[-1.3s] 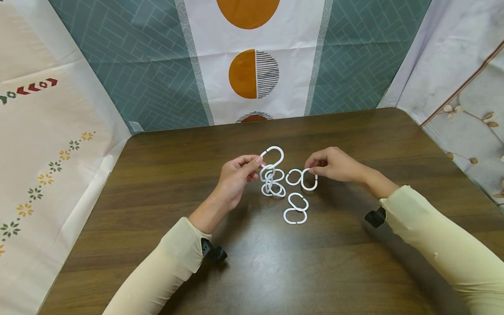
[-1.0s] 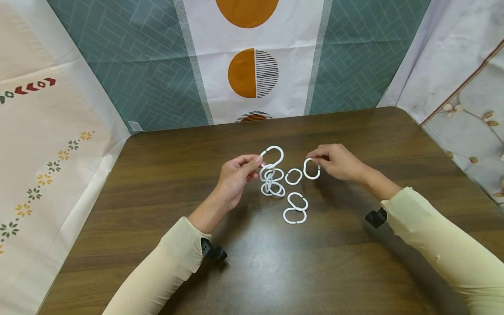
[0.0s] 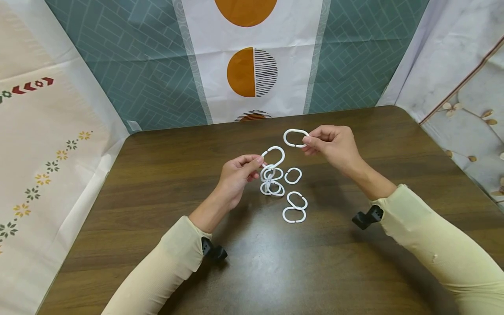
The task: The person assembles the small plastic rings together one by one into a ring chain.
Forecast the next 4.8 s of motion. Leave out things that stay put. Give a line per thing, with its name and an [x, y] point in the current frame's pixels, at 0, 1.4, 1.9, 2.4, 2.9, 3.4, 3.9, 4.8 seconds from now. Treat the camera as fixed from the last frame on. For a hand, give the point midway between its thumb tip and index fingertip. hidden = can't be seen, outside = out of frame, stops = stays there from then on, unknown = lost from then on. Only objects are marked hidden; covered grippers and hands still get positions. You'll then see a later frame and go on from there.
white plastic ring chain: [271, 174] [271, 181] stops
white plastic ring: [296, 138] [268, 159] [275, 159] [274, 163] [275, 166] [270, 161] stops
right hand: [302, 141] [272, 161] [277, 157] [275, 163] [274, 161] [286, 149] [289, 156] [288, 175]

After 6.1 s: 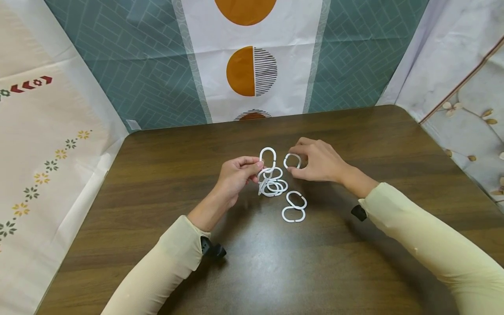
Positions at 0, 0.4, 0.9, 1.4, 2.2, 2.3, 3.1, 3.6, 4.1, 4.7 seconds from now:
white plastic ring: [268, 159] [269, 159] [269, 161] [275, 162] [279, 165] [279, 166] [276, 168] [273, 173] stops
white plastic ring: [292, 162] [290, 161] [287, 168] [284, 168] [283, 165] [282, 165] [270, 162] stops
right hand: [286, 162] [284, 162] [280, 167] [279, 167] [277, 165] [276, 167] [282, 171] [289, 180] [291, 192] [291, 204]

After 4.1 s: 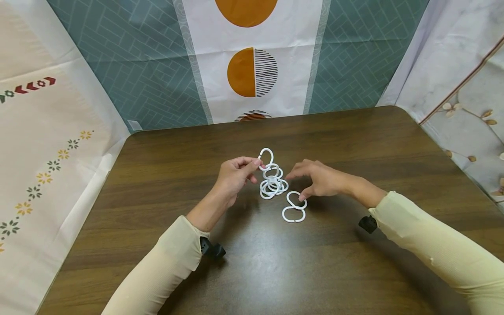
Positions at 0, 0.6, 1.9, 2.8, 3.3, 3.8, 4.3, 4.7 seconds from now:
white plastic ring: [266, 159] [267, 161] [269, 162] [272, 164] [274, 165] [275, 167] [271, 164] [271, 171]
white plastic ring: [297, 200] [296, 200] [296, 176] [280, 145] [266, 155] [268, 157] [270, 160] [270, 162]
right hand: [291, 192] [291, 204] [291, 179] [277, 147] [262, 157] [264, 158] [267, 162] [266, 163]

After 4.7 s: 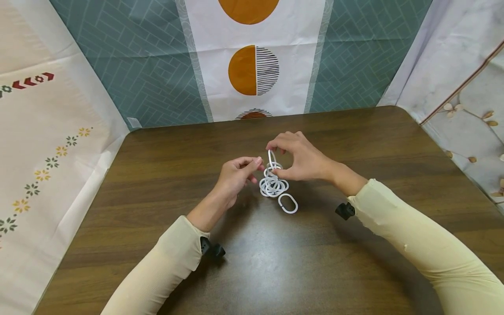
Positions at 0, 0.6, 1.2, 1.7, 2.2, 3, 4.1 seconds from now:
white plastic ring: [288, 203] [288, 203] [288, 203] [288, 203] [288, 203] [288, 203] [294, 184]
right hand: [268, 162] [264, 167] [282, 161] [287, 178] [286, 204] [282, 209] [285, 188]

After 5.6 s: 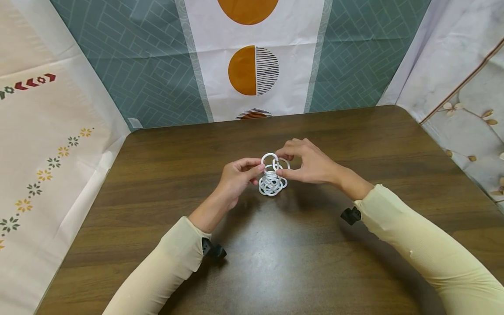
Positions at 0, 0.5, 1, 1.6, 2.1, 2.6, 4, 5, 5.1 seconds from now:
white plastic ring: [281, 167] [282, 166] [276, 167] [266, 164] [265, 164] [264, 164] [265, 164] stops
white plastic ring: [274, 171] [274, 171] [274, 171] [274, 171] [274, 171] [274, 171] [271, 169] [285, 146] [282, 145]
right hand: [274, 168] [274, 167] [270, 171] [277, 166] [281, 162] [274, 166] [279, 169] [288, 146] [286, 145]

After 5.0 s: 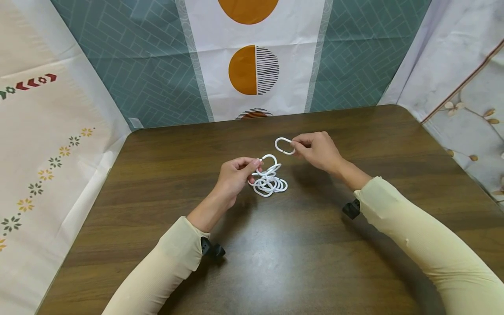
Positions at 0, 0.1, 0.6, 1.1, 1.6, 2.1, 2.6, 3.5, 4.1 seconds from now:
white plastic ring chain: [269, 182] [268, 182] [269, 182] [269, 182] [268, 180] [269, 181] [269, 181] [246, 173] [247, 177]
white plastic ring: [269, 164] [268, 164] [269, 165] [269, 166] [268, 171] hidden hidden [236, 145] [238, 147]
white plastic ring: [285, 146] [283, 144] [267, 149] [265, 158] [271, 162] [270, 167] [264, 160] [229, 128] [233, 131]
left hand: [259, 163] [259, 163] [260, 164] [260, 164] [254, 160] [260, 163] [257, 163] [226, 134] [229, 135]
right hand: [289, 146] [286, 144] [272, 148] [269, 157] [275, 159] [269, 163] [278, 152] [271, 187] [270, 193]

